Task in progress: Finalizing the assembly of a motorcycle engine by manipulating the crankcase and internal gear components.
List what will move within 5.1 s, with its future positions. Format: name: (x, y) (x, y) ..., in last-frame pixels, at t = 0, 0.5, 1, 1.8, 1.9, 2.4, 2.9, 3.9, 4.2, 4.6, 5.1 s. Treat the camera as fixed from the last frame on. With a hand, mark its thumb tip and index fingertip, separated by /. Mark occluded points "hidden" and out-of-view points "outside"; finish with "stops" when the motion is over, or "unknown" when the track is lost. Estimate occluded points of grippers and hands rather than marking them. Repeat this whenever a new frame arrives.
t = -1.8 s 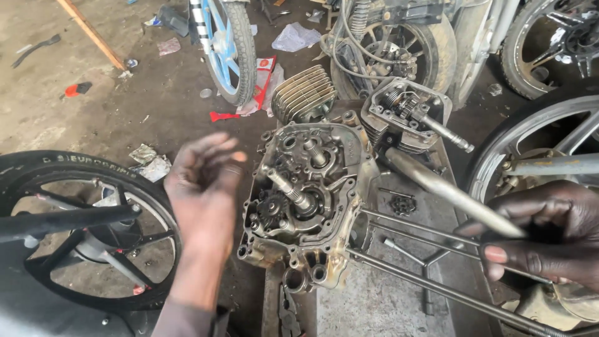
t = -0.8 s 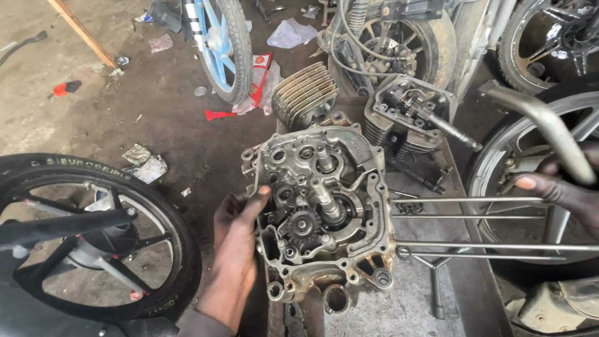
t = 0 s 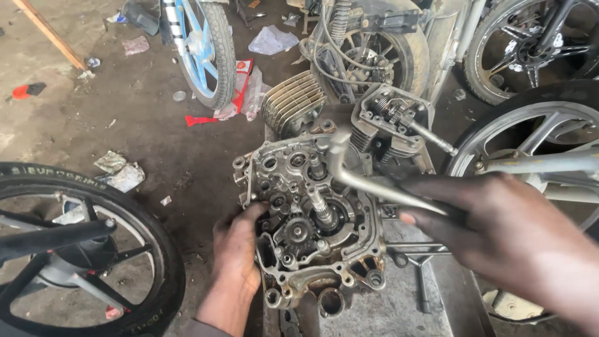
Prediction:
crankcase half with transmission gears: (341, 286) (344, 283) (336, 284) (350, 286) (350, 286) (352, 289) (348, 285) (358, 287) (364, 285) stops
L-shaped socket wrench: (412, 199) (346, 136) (333, 152) (581, 257) (583, 257) (532, 250) (455, 260) (425, 267) stops
right hand: (434, 185)/(428, 158) (374, 169)/(354, 146) (368, 166)/(355, 146) outside outside (543, 199)/(534, 200) (482, 235)/(451, 225) (519, 173)/(503, 176) (539, 146)/(496, 147) (376, 196)/(386, 194) (376, 205)/(388, 208)

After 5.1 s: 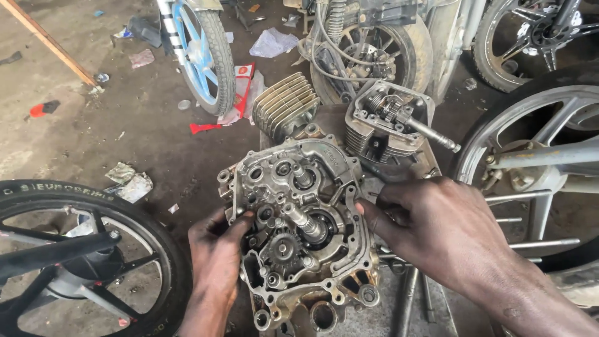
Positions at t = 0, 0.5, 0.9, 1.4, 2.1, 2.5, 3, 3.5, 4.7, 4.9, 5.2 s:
crankcase half with crankshaft: (299, 221) (300, 221) (302, 221) (302, 222) (302, 226) (305, 227) (315, 227) stops
left hand: (254, 216)/(252, 205) (254, 208)/(250, 200) (256, 210)/(247, 202) (254, 210)/(250, 202) (251, 214)/(249, 202) (254, 211)/(240, 199) (259, 214)/(240, 201) (262, 220)/(251, 211) (265, 208)/(261, 199) (270, 212)/(263, 197) (266, 213)/(258, 205)
right hand: (360, 213)/(376, 215) (379, 320)/(366, 197) (428, 263)/(373, 205) (424, 269)/(374, 216) (422, 279)/(376, 226) (434, 284)/(380, 226) (437, 278)/(388, 224) (439, 277)/(393, 226) (446, 264)/(392, 213) (437, 277)/(392, 218) (437, 283)/(392, 221)

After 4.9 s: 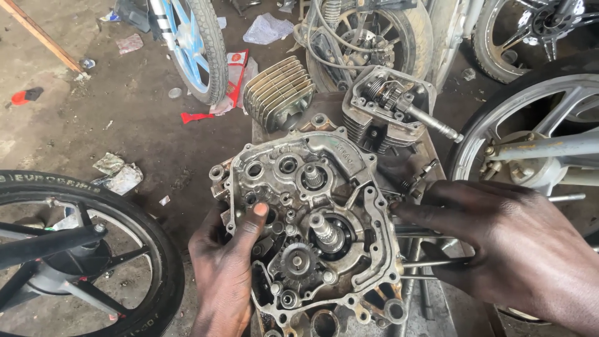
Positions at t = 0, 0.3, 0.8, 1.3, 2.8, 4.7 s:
crankcase half with crankshaft: (312, 223) (309, 222) (304, 222) (270, 218) (169, 336) (294, 254)
left hand: (263, 203)/(256, 187) (260, 205)/(251, 196) (234, 204)/(231, 183) (182, 213)/(181, 189) outside (154, 313)/(186, 295)
right hand: (440, 272)/(393, 210) (439, 278)/(394, 214) (440, 275)/(406, 210) (407, 287)/(395, 218) (327, 328)/(341, 316) (386, 287)/(393, 194)

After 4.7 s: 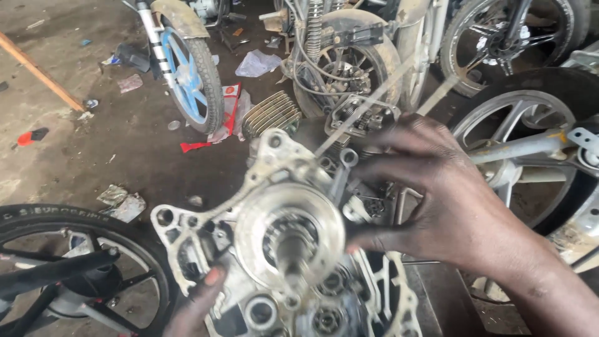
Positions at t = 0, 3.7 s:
crankcase half with crankshaft: (290, 257) (295, 228)
right hand: (353, 254)/(353, 187) (367, 172)/(380, 168)

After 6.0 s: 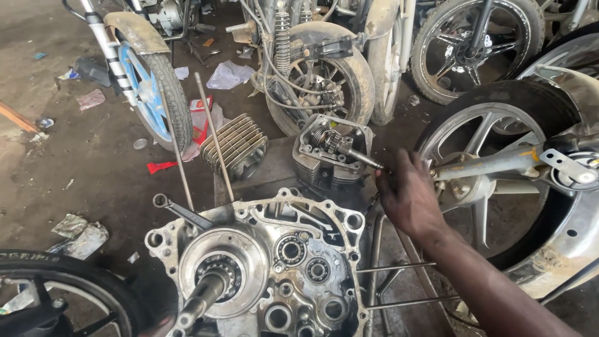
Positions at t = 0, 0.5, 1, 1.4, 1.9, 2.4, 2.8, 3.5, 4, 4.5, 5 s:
crankcase half with crankshaft: hidden hidden (276, 269) (274, 273) (272, 271) (269, 272) stops
kick-start shaft with gear and spring: (354, 154) (353, 154) (360, 105) (385, 127) (390, 172) (377, 217) (372, 241) (362, 237) (330, 270) (336, 248) (346, 263)
right hand: (375, 175)/(381, 154) (373, 173)/(374, 186) (392, 140)/(373, 155) (398, 198)/(374, 185) (381, 203)/(363, 228) (370, 241)/(368, 254) (381, 280)/(349, 249) (383, 252)/(341, 236) (328, 299)/(314, 248) (354, 259)/(330, 224) (355, 301)/(340, 238)

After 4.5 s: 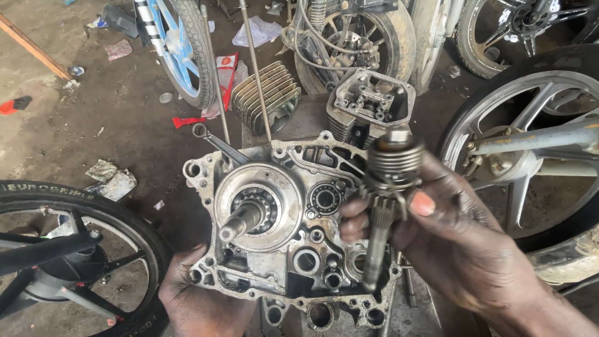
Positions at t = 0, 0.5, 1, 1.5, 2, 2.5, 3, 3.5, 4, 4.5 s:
crankcase half with crankshaft: (293, 227) (294, 226) (293, 225) (294, 224) (295, 224) (292, 223) (289, 222) (281, 218) stops
kick-start shaft with gear and spring: (387, 198) (397, 214) (403, 245) (385, 281) (381, 301) (392, 283) (381, 288) (367, 284) (362, 290) (365, 286)
left hand: (199, 244)/(222, 227) (199, 243)/(222, 225) (198, 243)/(222, 225) (199, 244)/(229, 224) (202, 244)/(227, 226) (199, 244)/(228, 224) (198, 244)/(229, 219) (194, 243)/(225, 212) stops
right hand: (413, 207)/(383, 172) (414, 248)/(390, 189) (414, 279)/(373, 226) (407, 318)/(359, 261) outside/(342, 286) (368, 303)/(368, 261) (346, 308)/(359, 249) (337, 297)/(375, 270) (359, 324)/(342, 266) (374, 303)/(370, 271)

